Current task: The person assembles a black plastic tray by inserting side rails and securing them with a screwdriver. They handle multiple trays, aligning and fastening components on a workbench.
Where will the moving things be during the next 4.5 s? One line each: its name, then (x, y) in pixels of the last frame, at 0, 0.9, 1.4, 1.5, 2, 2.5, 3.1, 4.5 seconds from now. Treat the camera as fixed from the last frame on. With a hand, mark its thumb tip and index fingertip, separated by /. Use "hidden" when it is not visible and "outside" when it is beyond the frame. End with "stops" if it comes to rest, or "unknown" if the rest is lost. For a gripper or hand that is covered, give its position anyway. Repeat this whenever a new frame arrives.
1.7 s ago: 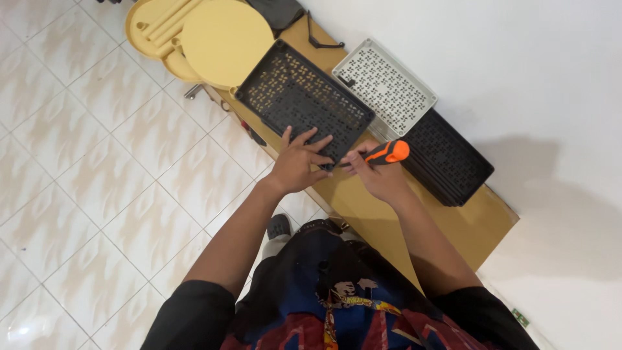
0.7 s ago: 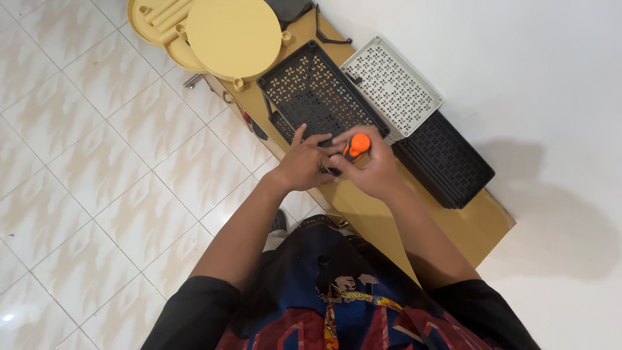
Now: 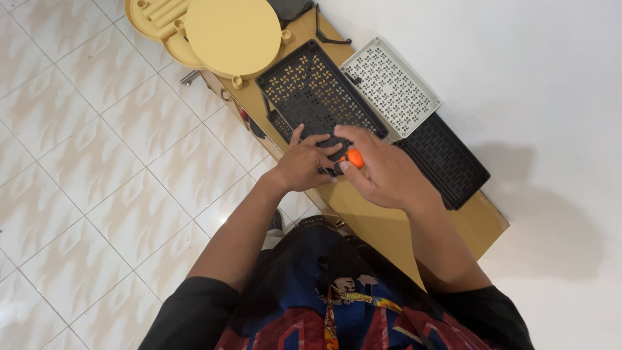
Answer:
orange and black screwdriver: (351, 159) (352, 162) (346, 166) (347, 167) (351, 162) (355, 164) (426, 167) (366, 164)
black perforated tray: (321, 103) (323, 104) (323, 103) (323, 104) (322, 104) (324, 106) (302, 99) (320, 107)
left hand: (331, 185)/(335, 173) (333, 186)/(337, 173) (333, 186)/(336, 174) (332, 186)/(337, 174) (332, 186)/(335, 174) (334, 185)/(335, 173) (287, 169)/(292, 162) (310, 183)/(315, 172)
right hand: (343, 172)/(342, 139) (337, 166)/(351, 156) (340, 165)/(331, 147) (340, 166)/(342, 158) (350, 168)/(347, 139) (332, 176)/(334, 175) (402, 152)/(388, 161) (339, 161)/(334, 168)

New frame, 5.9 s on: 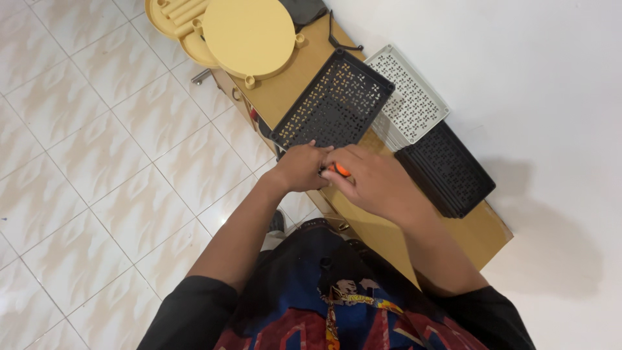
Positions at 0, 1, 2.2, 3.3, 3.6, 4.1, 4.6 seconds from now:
orange and black screwdriver: (339, 170) (342, 164) (399, 188) (471, 216) (458, 215) stops
black perforated tray: (332, 111) (336, 108) (334, 107) (337, 110) (309, 110) (324, 140) (321, 155)
black perforated tray with rods: (326, 131) (328, 128) (342, 130) (349, 136) (359, 150) (391, 177) (401, 181)
left hand: (329, 182)/(335, 165) (328, 184)/(338, 167) (326, 182)/(323, 171) (339, 177)/(329, 173) (327, 166)/(309, 170) (331, 171)/(315, 180) (319, 174)/(318, 183)
right hand: (328, 177)/(331, 161) (327, 176)/(338, 146) (396, 202)/(400, 196) (461, 219)/(483, 223) (393, 197)/(402, 190) (327, 191)/(330, 183) (322, 197)/(330, 192)

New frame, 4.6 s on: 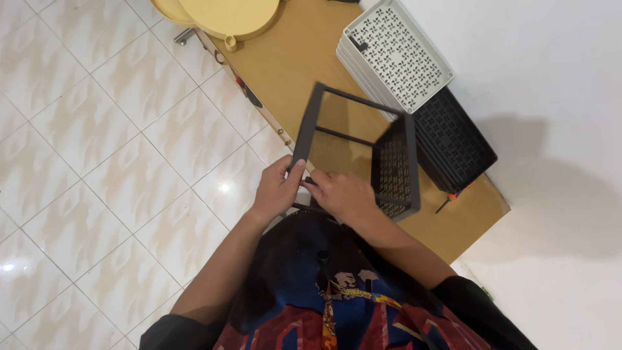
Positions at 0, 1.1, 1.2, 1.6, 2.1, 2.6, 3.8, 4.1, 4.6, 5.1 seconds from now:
black perforated tray: (305, 141) (336, 135) (338, 132) (325, 129) (337, 124) (340, 133) (320, 167) (319, 166) (317, 167) (300, 135)
black perforated tray with rods: (393, 167) (388, 194) (393, 194) (410, 174) (418, 180) (420, 188) (413, 192) (414, 191) (415, 192) (394, 186)
left hand: (303, 162)/(303, 171) (305, 195)/(293, 194) (303, 192)/(296, 189) (324, 168)/(319, 145) (324, 148)/(331, 152) (326, 153)/(332, 154) (335, 136)/(330, 148) (334, 135)/(327, 146) (329, 134)/(326, 146) (311, 143)/(303, 153)
right hand: (307, 187)/(316, 181) (396, 128)/(397, 115) (399, 129)/(397, 117) (345, 156)/(344, 143) (329, 167)/(337, 162) (327, 171)/(338, 170) (342, 144)/(343, 132) (341, 143)/(342, 131) (336, 146)/(348, 134) (366, 167)/(367, 159)

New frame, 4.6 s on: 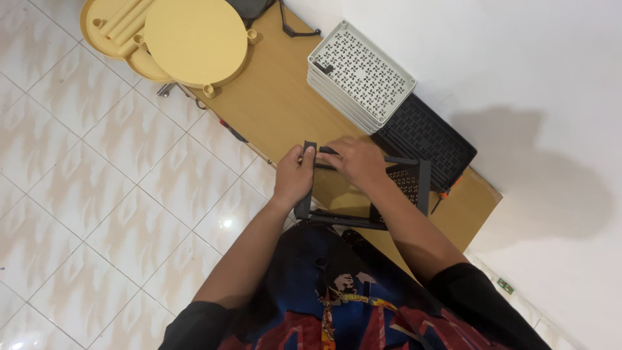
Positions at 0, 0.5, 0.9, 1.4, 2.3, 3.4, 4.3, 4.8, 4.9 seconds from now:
black perforated tray: (305, 181) (283, 152) (279, 166) (286, 163) (307, 125) (320, 138) (313, 140) (312, 151) (313, 150)
black perforated tray with rods: (400, 192) (377, 188) (374, 179) (374, 185) (396, 161) (404, 180) (404, 171) stops
left hand: (312, 148)/(311, 160) (293, 158)/(288, 168) (277, 153)/(280, 168) (284, 175)/(287, 167) (299, 160)/(298, 146) (311, 155)/(311, 162) (303, 155)/(303, 159) (306, 170)/(307, 173) (309, 171)/(310, 173)
right hand: (320, 158)/(330, 146) (348, 173)/(350, 166) (328, 202)/(326, 199) (377, 162)/(391, 151) (388, 182)/(420, 158) (312, 171)/(321, 171) (313, 172)/(324, 169) (333, 124)/(337, 111) (329, 124)/(333, 124)

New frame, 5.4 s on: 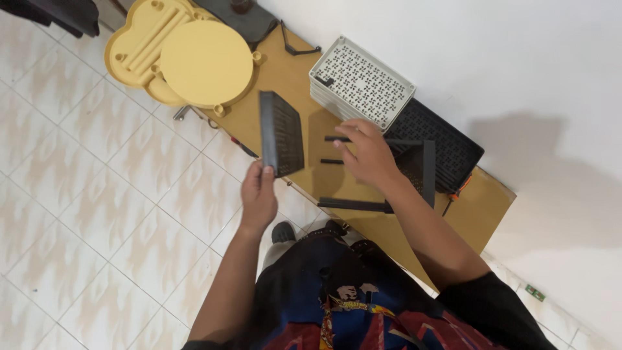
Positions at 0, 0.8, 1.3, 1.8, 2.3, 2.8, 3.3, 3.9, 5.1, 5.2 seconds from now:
black perforated tray: (280, 134) (306, 123) (400, 166) (414, 189) (454, 161) (447, 152) stops
black perforated tray with rods: (410, 175) (407, 190) (407, 190) (407, 190) (413, 177) (405, 177) (408, 179) (412, 173) (339, 149) (340, 146)
left hand: (268, 168)/(275, 165) (217, 152)/(245, 138) (325, 158)/(331, 132) (411, 156)/(420, 130) (435, 213)/(440, 187) (414, 208)/(425, 190) (416, 211)/(427, 193) (408, 196)/(424, 161) (361, 162)/(346, 121) (360, 160)/(347, 119)
right hand: (336, 145)/(337, 130) (397, 160)/(402, 132) (525, 171)/(517, 147) (492, 205)/(477, 202) (522, 202)/(518, 194) (498, 188)/(505, 178) (489, 189)/(500, 183) (462, 185)/(472, 173) (388, 174)/(412, 159) (390, 174)/(416, 156)

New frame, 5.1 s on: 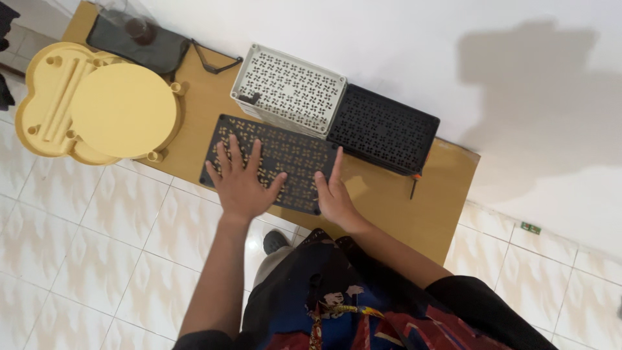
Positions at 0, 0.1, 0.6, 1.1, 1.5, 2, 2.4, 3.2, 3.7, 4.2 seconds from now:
orange and black screwdriver: (416, 177) (416, 177) (416, 177) (416, 177) (438, 167) (455, 171) (441, 130) (317, 238) (167, 332) (116, 305)
black perforated tray with rods: (270, 164) (270, 162) (267, 160) (267, 161) (265, 162) (262, 163) (262, 156) (231, 163) (226, 154) (230, 147)
left hand: (284, 175)/(257, 140) (282, 173)/(258, 138) (279, 174)/(256, 137) (278, 173)/(254, 136) (277, 175)/(254, 139) (275, 176)/(252, 139) (272, 169)/(240, 136) (233, 195)/(206, 185) (229, 194)/(238, 181) (249, 196)/(261, 188)
right hand: (320, 176)/(343, 153) (320, 177)/(342, 150) (380, 188)/(376, 181) (379, 177)/(374, 166) (418, 190)/(440, 185) (442, 185)/(442, 178) (433, 160)/(431, 152) (361, 188)/(354, 194) (312, 252)/(293, 213) (291, 217)/(271, 202)

